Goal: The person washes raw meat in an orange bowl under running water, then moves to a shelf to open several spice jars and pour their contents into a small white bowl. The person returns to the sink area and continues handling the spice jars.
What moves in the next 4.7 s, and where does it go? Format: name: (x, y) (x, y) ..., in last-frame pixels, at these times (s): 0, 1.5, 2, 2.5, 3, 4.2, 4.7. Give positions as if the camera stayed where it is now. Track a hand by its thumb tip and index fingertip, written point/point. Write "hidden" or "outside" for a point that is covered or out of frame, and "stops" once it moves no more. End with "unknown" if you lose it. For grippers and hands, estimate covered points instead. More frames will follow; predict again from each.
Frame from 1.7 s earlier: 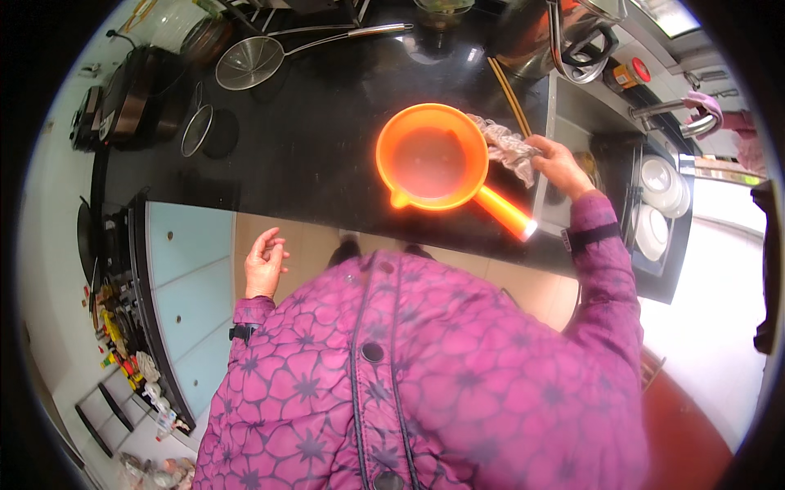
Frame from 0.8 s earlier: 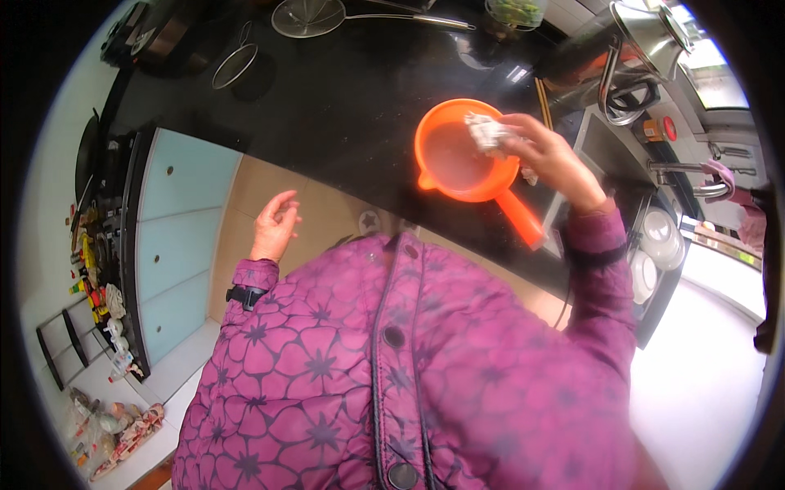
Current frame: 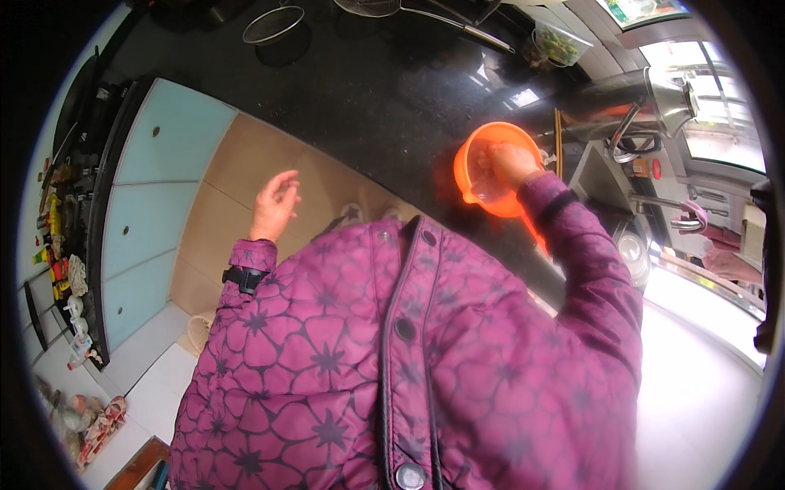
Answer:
small white rag: (483, 159) (491, 153) hidden hidden hidden hidden (514, 171)
left hand: (294, 188)/(295, 173) (358, 148)/(366, 135) (467, 178)/(467, 166) (498, 183)/(500, 175) (510, 167)/(509, 161) (515, 177)/(517, 182) (491, 166)/(486, 159)
right hand: (481, 159)/(475, 161) (484, 160)/(491, 160) (469, 166)/(470, 157) (491, 156)/(493, 158) (523, 141)/(529, 147) (513, 146)/(496, 147) (517, 140)/(511, 155)

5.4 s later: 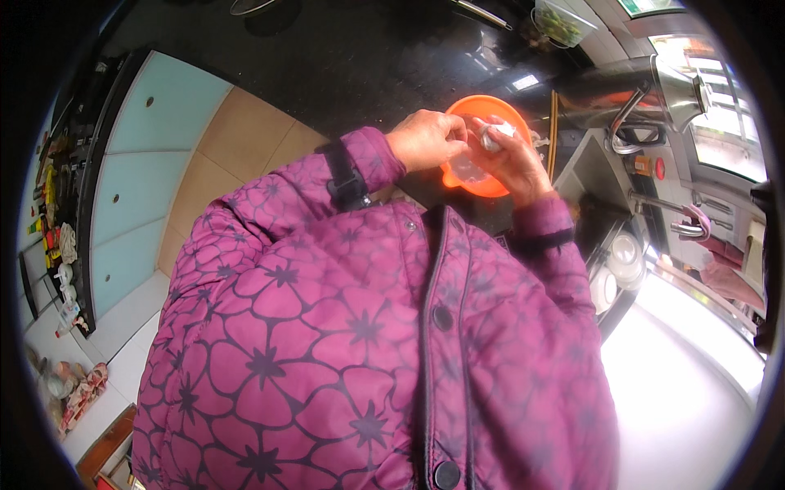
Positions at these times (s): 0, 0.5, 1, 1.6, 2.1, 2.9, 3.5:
small white rag: (495, 135) hidden hidden (469, 147) (454, 154) stops
gray-brown rag: hidden hidden hidden hidden hidden (518, 127) (472, 143)
left hand: (461, 146)/(458, 141) (459, 141)/(455, 136) (458, 139)/(453, 134) (460, 133)/(458, 126) (439, 131)/(426, 125) (435, 131)/(425, 127) (431, 129)/(423, 126)
right hand: (492, 128)/(488, 118) (499, 117)/(493, 132) (499, 120)/(486, 132) (475, 149)/(479, 142) (514, 136)/(524, 127) (526, 131)/(522, 123) (531, 121)/(529, 113)

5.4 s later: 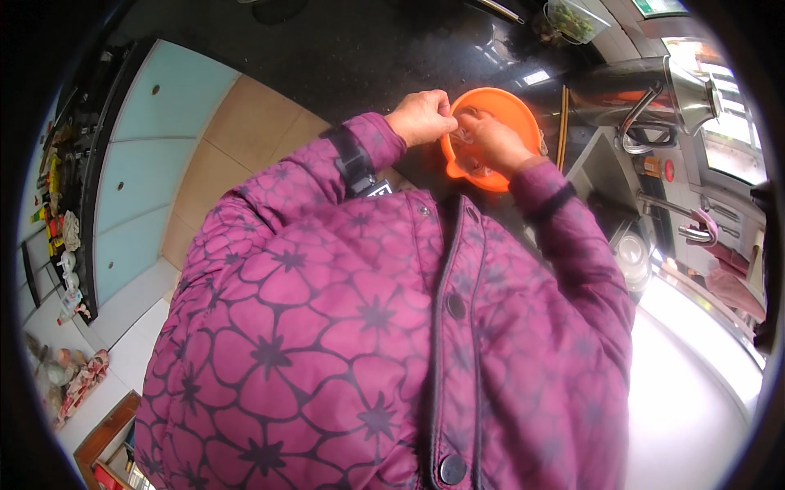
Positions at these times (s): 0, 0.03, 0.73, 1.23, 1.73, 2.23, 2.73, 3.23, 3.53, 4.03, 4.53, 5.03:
small white rag: hidden hidden (504, 127) (522, 128) (486, 134) (498, 124) (490, 127) (489, 116) (494, 107) (505, 85) hidden hidden
left hand: (451, 123)/(442, 118) (451, 122)/(442, 118) (441, 117)/(431, 116) (445, 116)/(435, 114) (449, 114)/(439, 111) (453, 114)/(441, 110) (456, 114)/(442, 109) (456, 112)/(442, 108) (457, 113)/(442, 106) (411, 96)/(402, 97) (219, 136)/(209, 127) unknown
right hand: (466, 140)/(461, 127) (463, 139)/(458, 127) (502, 134)/(497, 118) (545, 115)/(522, 109) (488, 122)/(489, 118) (490, 113)/(489, 118) (504, 103)/(491, 121) (505, 105)/(491, 119) (505, 105)/(491, 114) (490, 90)/(489, 73) (517, 106)/(505, 97) outside

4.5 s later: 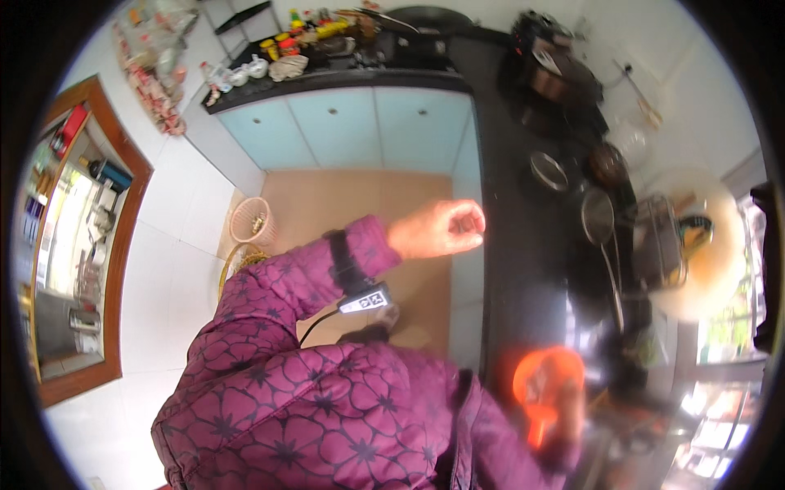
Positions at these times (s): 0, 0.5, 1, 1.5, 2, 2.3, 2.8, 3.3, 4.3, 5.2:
small white rag: hidden hidden hidden (324, 48) (258, 61) (252, 63) (241, 38) (264, 18) (230, 33) (238, 35)
left hand: (478, 241)/(480, 230) (126, 143)/(86, 113) (146, 51)/(125, 36) (187, 16)/(167, 5) (215, 71)/(212, 64) (231, 80)/(232, 78) (216, 58)/(213, 61) (212, 66)/(204, 68) (221, 63)/(220, 66) (231, 59)/(228, 61)
right hand: (572, 385)/(570, 374) (586, 248)/(597, 255) (438, 97)/(442, 92) (324, 47)/(324, 46) (257, 56)/(260, 59) (252, 59)/(254, 62) (241, 36)/(242, 37) (264, 14)/(269, 13) (232, 34)/(233, 32) (241, 34)/(242, 32)

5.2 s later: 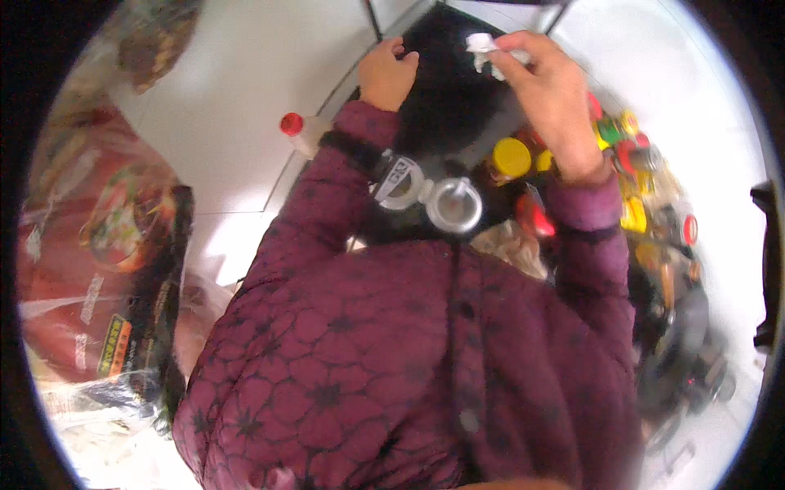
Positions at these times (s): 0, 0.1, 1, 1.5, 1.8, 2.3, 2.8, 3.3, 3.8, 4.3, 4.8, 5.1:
small white rag: (488, 53) (560, 87) (592, 223) (591, 190) (574, 155) (569, 184) (523, 229) (534, 203) (522, 224) (585, 194) (535, 217) (511, 227)
large jar with yellow lid and yellow label: (505, 163) (505, 163) (504, 152) (525, 143) (539, 174) (524, 196) (512, 243) (524, 241) (508, 234) (537, 231) (534, 206) (516, 184)
left hand: (416, 54)/(403, 44) (449, 83)/(438, 65) (513, 173)/(510, 144) (521, 135)/(523, 114) (541, 174)/(551, 146) (525, 152)/(544, 155) (524, 273)/(541, 208) (522, 276)/(529, 207) (515, 264)/(520, 209) (540, 268)/(547, 192) (554, 225)/(540, 145) (539, 195)/(505, 128)
right hand: (501, 59)/(505, 49) (565, 96)/(569, 84) (596, 228)/(597, 221) (590, 197)/(596, 191) (561, 169)/(573, 173) (563, 187)/(564, 194) (528, 238)/(519, 198) (552, 212)/(524, 187) (527, 234)/(513, 208) (608, 209)/(575, 169) (520, 201)/(506, 170) (490, 221)/(486, 180)

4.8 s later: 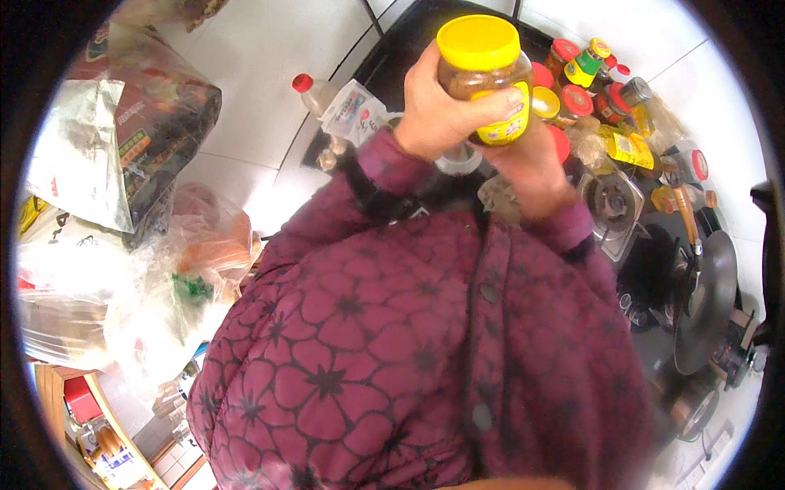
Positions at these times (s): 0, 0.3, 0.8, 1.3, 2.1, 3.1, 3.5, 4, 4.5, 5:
small white rag: (508, 116) (493, 137) (497, 135) (501, 133) hidden (498, 64) (489, 67) (457, 34) (441, 44) (516, 40)
large jar with yellow lid and yellow label: (486, 81) (472, 78) (443, 73) (473, 71) (469, 79) (449, 74) (436, 50) (416, 24) (407, 32) (394, 35)
left hand: (515, 101)/(486, 46) (503, 92)/(459, 46) (475, 88)/(430, 43) (481, 98)/(453, 31) (495, 86)/(468, 39) (478, 91)/(445, 47) (454, 78)/(387, 32) (397, 135)/(388, 115) (395, 144)/(393, 132) (420, 137)/(420, 123)
right hand: (496, 112)/(479, 91) (469, 130)/(461, 100) (450, 134)/(458, 82) (465, 129)/(490, 66) (497, 86)/(474, 71) (462, 88)/(464, 33) (429, 45)/(440, 20) (412, 22)/(413, 1) (394, 31)/(408, 10) (466, 8)/outside

